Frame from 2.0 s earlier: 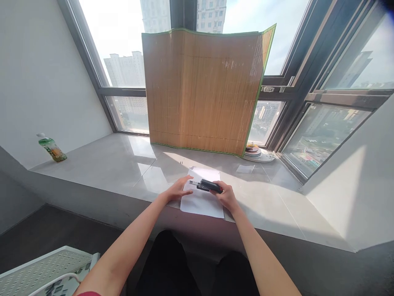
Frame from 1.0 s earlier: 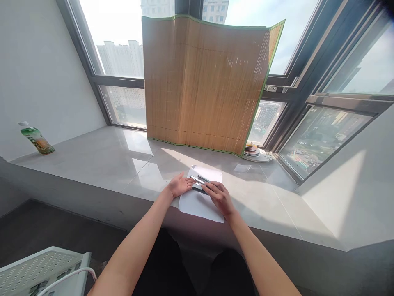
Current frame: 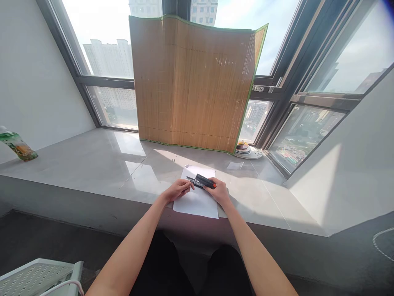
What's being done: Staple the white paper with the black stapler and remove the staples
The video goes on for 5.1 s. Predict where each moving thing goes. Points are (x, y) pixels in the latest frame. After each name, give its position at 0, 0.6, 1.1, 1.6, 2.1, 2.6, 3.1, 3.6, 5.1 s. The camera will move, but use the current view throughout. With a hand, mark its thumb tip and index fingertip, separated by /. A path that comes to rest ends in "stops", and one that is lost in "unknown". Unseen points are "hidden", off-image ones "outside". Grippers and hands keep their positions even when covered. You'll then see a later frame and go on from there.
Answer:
strip of silver staples: hidden (193, 190) (219, 172) (224, 167) (225, 166) hidden hidden hidden hidden
strip of silver staples: (174, 160) (174, 160) (174, 160) (174, 160) (174, 160) (174, 160) (175, 163) (177, 165) (192, 179)
left hand: (192, 182)/(193, 190) (194, 190)/(191, 198) (190, 180)/(183, 189) (190, 179)/(182, 188) (190, 178)/(182, 187) (182, 172)/(181, 182) (175, 164)/(174, 160) (171, 173)/(177, 167) (191, 179)/(192, 178)
right hand: (204, 185)/(206, 181) (197, 191)/(191, 192) (221, 175)/(220, 176) (224, 169)/(223, 169) (225, 169)/(224, 169) (203, 185)/(203, 177) stops

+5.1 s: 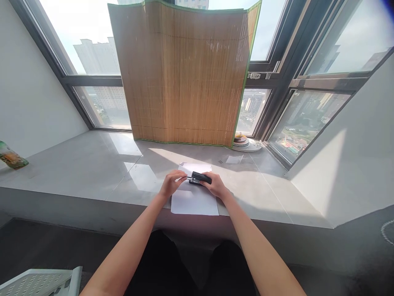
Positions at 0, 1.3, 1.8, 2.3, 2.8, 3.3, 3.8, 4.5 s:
black stapler: (200, 178) (203, 179) (199, 187) (206, 173) (222, 169) (218, 166) stops
left hand: (186, 177)/(187, 176) (188, 180)/(190, 180) (190, 192)/(188, 175) (189, 182)/(188, 177) (205, 178)/(205, 170) (204, 176)/(203, 168) (200, 171)/(205, 167) (206, 179)/(215, 176)
right hand: (200, 181)/(199, 177) (202, 181)/(201, 176) (199, 192)/(196, 185) (206, 176)/(206, 171) (224, 171)/(223, 165) (223, 168)/(217, 161) (224, 167)/(218, 160) (219, 164)/(216, 160)

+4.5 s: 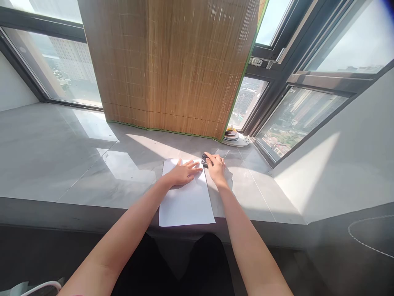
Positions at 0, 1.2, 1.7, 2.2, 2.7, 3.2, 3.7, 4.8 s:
black stapler: (206, 160) (206, 162) (205, 162) (205, 162) (207, 160) (217, 157) (214, 155) (210, 181)
white paper: (185, 192) (185, 192) (186, 193) (185, 193) (185, 192) (186, 192) (187, 188) (210, 190)
left hand: (192, 176)/(202, 171) (191, 177)/(202, 170) (191, 177)/(202, 171) (192, 177)/(201, 171) (192, 176)/(201, 170) (194, 176)/(197, 173) (159, 167)/(163, 162) (153, 167)/(155, 163)
right hand: (208, 159)/(205, 154) (209, 159)/(204, 156) (208, 159)/(204, 156) (208, 163)/(200, 161) (213, 164)/(208, 154) (221, 161)/(220, 152) (215, 158)/(215, 150) (209, 180)/(203, 170)

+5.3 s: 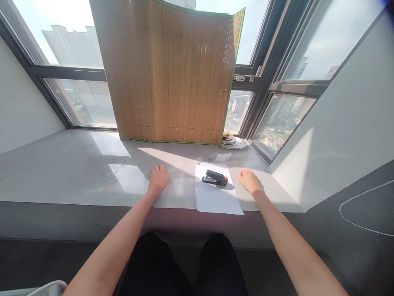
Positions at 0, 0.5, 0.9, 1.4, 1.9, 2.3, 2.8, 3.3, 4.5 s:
black stapler: (215, 178) (215, 178) (215, 178) (215, 178) (169, 174) (155, 174) stops
white paper: (217, 190) (217, 190) (217, 190) (208, 188) (170, 186) (154, 186) stops
left hand: (164, 172)/(164, 169) (163, 172)/(164, 169) (163, 172)/(164, 169) (163, 173)/(164, 170) (132, 174)/(125, 170) stops
right hand: (240, 172)/(239, 177) (242, 177)/(244, 180) (239, 171)/(237, 175) (205, 165)/(204, 160) (169, 165)/(169, 158) (155, 164)/(156, 157) (211, 168)/(211, 171) (229, 174)/(229, 179) (203, 178)/(201, 180)

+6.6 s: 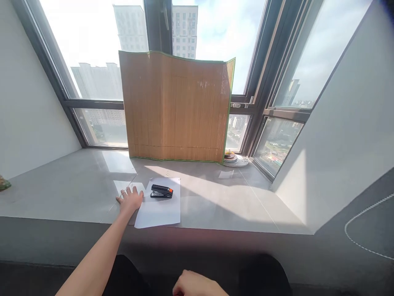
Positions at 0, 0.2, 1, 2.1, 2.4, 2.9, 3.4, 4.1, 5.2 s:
black stapler: (162, 192) (162, 192) (162, 193) (193, 193) (194, 192) (200, 192) (200, 194) hidden (199, 193)
white paper: (159, 203) (159, 203) (159, 203) (195, 207) (196, 206) stops
left hand: (140, 192)/(134, 188) (140, 192)/(135, 188) (140, 191)/(134, 189) (170, 193)/(176, 188) (179, 197)/(184, 192) (182, 198)/(185, 194) (182, 197)/(185, 193) (187, 201)/(184, 191) (187, 200)/(183, 188)

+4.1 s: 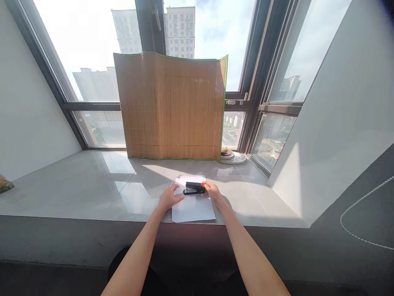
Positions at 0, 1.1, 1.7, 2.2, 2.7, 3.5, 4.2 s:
left hand: (183, 197)/(180, 187) (182, 196)/(178, 184) (183, 196)/(178, 184) (175, 182)/(173, 179) (169, 182)/(180, 182) (170, 185)/(177, 182) (188, 187)/(186, 188)

